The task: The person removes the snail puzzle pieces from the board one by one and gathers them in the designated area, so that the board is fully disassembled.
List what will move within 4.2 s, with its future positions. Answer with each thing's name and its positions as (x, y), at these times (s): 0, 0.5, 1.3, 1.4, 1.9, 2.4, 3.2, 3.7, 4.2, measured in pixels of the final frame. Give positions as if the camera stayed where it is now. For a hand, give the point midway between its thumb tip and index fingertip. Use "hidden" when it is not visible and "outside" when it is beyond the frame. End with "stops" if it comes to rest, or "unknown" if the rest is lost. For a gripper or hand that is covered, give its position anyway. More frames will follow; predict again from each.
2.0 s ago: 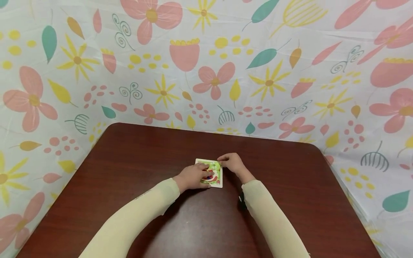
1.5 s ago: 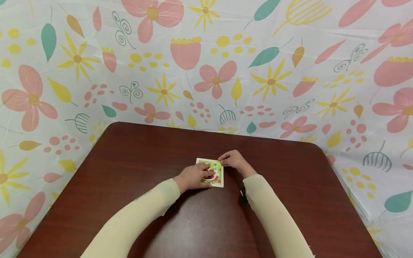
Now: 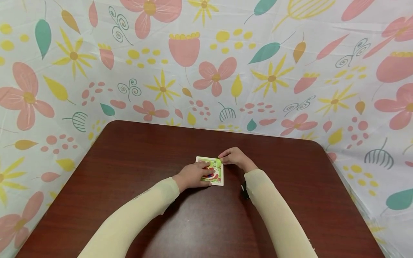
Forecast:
green corner puzzle piece: (218, 162) (219, 162) (233, 165) (235, 166) (242, 166) (251, 167) (263, 169) (267, 169) (271, 170)
right hand: (226, 158) (228, 158) (241, 161) (243, 162) (250, 162) (260, 163) (272, 165) (276, 166) (280, 167)

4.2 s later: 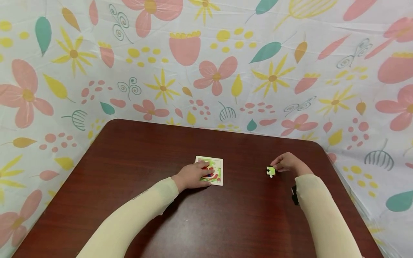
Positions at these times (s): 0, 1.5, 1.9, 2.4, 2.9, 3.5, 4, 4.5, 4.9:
right hand: (280, 167) (281, 168) (281, 167) (281, 168) (282, 168) (263, 155) (242, 154) (237, 153) (231, 154)

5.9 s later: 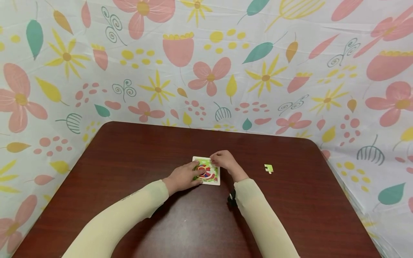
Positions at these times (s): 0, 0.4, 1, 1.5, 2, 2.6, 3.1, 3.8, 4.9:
green edge puzzle piece: (206, 162) (206, 161) (205, 161) (205, 161) (206, 161) (206, 161) (207, 162) (217, 160) (241, 162)
right hand: (218, 157) (217, 159) (216, 160) (216, 160) (216, 160) (216, 160) (217, 160) (227, 158) (251, 161)

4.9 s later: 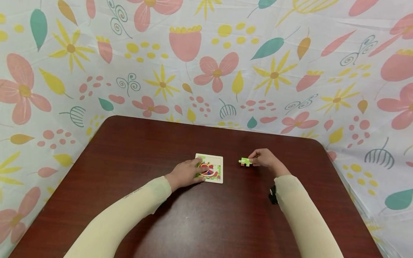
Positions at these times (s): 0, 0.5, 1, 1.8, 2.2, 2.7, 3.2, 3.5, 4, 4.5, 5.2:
green edge puzzle piece: (245, 161) (251, 163) (254, 164) stops
right hand: (255, 160) (261, 162) (264, 164) (264, 163) (264, 164) (264, 164) (264, 165) (264, 164) (258, 159) (238, 151) (218, 151)

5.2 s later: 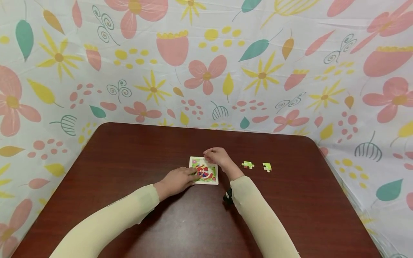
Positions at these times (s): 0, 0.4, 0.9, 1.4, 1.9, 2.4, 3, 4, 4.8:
pale green and pink corner puzzle piece: (195, 161) (195, 161) (195, 161) (195, 161) (194, 161) (194, 161) (195, 161) (208, 156) (224, 158)
right hand: (212, 153) (208, 155) (207, 157) (205, 158) (205, 158) (205, 158) (206, 158) (219, 152) (233, 155)

